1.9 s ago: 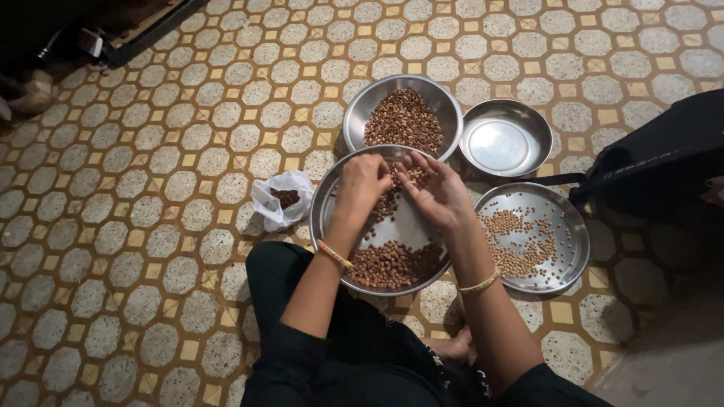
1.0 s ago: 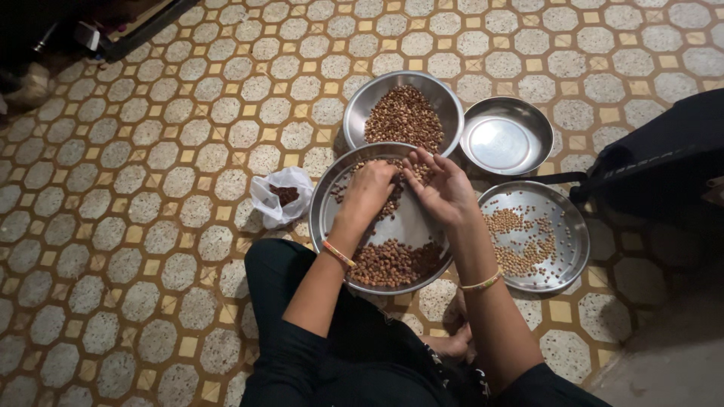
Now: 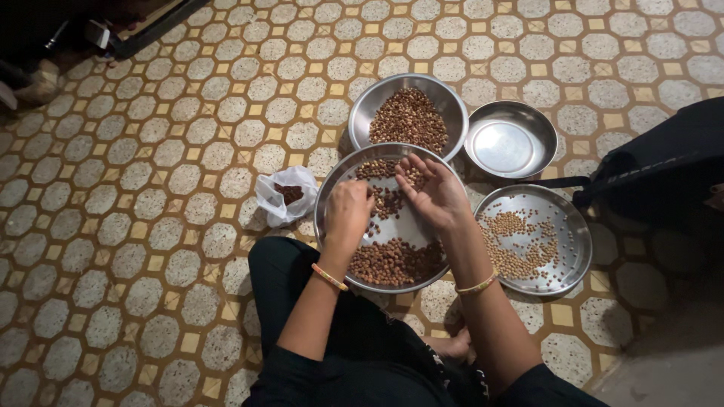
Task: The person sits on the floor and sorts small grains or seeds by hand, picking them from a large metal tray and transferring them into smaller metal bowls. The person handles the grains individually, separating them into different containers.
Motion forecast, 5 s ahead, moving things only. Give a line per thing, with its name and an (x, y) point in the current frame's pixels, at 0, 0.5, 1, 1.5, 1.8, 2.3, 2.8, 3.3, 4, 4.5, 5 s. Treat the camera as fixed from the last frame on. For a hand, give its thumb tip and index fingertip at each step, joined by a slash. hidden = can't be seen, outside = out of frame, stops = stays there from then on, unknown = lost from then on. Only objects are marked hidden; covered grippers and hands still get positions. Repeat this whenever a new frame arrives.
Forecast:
handful of pale chickpeas: (415, 179) (400, 182) (412, 180) (411, 177) (412, 178) (409, 180) (399, 180) (413, 176) (398, 182) (410, 178) (407, 177)
left hand: (372, 199)/(365, 194) (382, 184)/(378, 181) (373, 204)/(370, 200) (370, 209)/(365, 204) (369, 212)/(364, 205) (371, 211)/(367, 205) (377, 190)/(372, 187) (380, 211)/(377, 205) (380, 193)/(372, 190) (384, 218)/(380, 210) (384, 213)/(383, 207)
right hand: (431, 161)/(411, 158) (418, 166)/(397, 165) (427, 161)/(404, 158) (427, 161)/(406, 158) (426, 161)/(407, 159) (424, 162)/(405, 160) (417, 164)/(397, 163) (429, 160)/(408, 156) (414, 165)/(396, 164) (426, 160)/(406, 157) (423, 160)/(404, 158)

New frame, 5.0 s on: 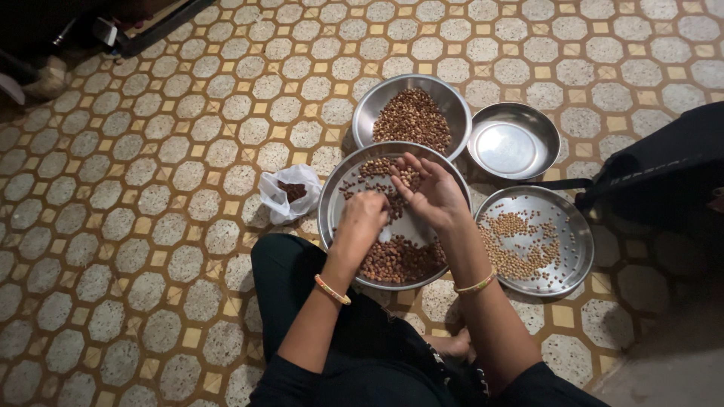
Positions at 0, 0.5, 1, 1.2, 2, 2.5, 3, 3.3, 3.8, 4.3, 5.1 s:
left hand: (385, 212)/(384, 206) (382, 209)/(377, 205) (392, 219)/(383, 215) (385, 221)/(382, 217) (394, 240)/(391, 231) (378, 179)/(373, 174) (373, 199)/(374, 193) (382, 207)/(376, 202) (379, 210)/(372, 201) (388, 207)/(383, 201) (383, 223)/(379, 219)

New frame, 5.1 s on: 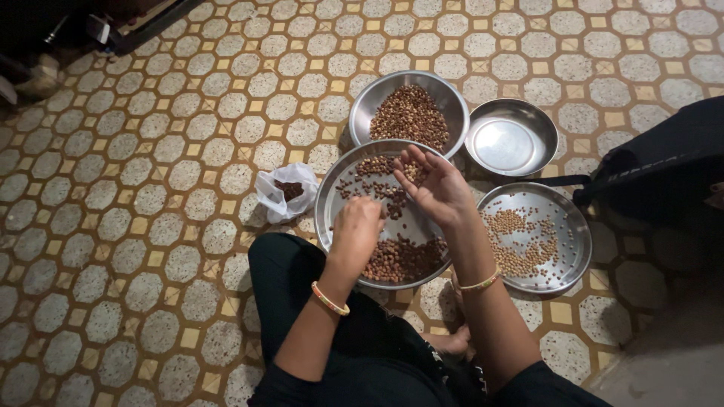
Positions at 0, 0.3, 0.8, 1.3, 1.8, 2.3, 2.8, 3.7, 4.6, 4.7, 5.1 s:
handful of pale chickpeas: (412, 171) (412, 171) (408, 176) (416, 172) (419, 170) (420, 170) (419, 170) (415, 172) (428, 168) stops
left hand: (381, 223)/(377, 219) (383, 230)/(379, 229) (387, 184)/(382, 177) (390, 202)/(383, 192) (383, 187)/(378, 179) (390, 200)/(386, 190) (392, 201)/(387, 191) (399, 179)/(398, 172) (398, 212)/(390, 204) (399, 212)/(393, 204) (400, 202)/(393, 194)
right hand: (429, 154)/(411, 151) (429, 154)/(410, 152) (423, 161)/(405, 157) (433, 156)/(415, 151) (434, 154)/(419, 150) (436, 154)/(421, 149) (436, 155)/(420, 150) (434, 156)/(414, 152) (445, 150)/(426, 145) stops

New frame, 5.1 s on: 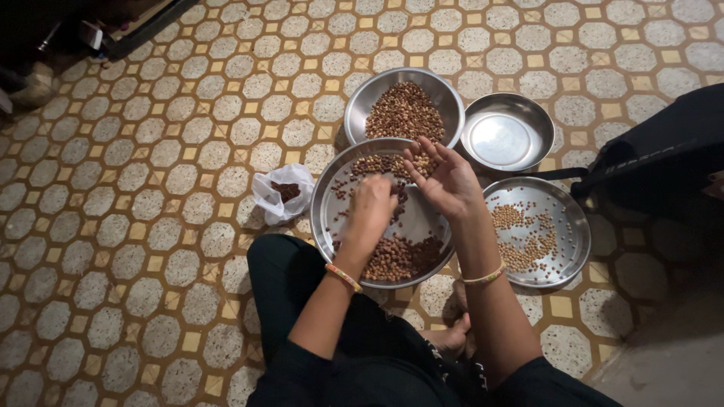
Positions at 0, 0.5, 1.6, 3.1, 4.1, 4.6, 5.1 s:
large round steel tray: (386, 213) (386, 213) (386, 213) (397, 215) (400, 219) (407, 224) (402, 218)
handful of pale chickpeas: (424, 163) (413, 169) (406, 173) hidden hidden hidden hidden
left hand: (397, 199)/(390, 190) (405, 174)/(399, 162) (394, 172)/(391, 163) (328, 202)/(326, 189) (324, 195)/(326, 171) (329, 199)/(332, 181) (330, 187)/(322, 163)
right hand: (439, 146)/(421, 141) (428, 150)/(408, 148) (418, 155)/(400, 154) (388, 123)/(380, 107) (388, 265)/(365, 215) (370, 252)/(346, 208) (370, 239)/(359, 198)

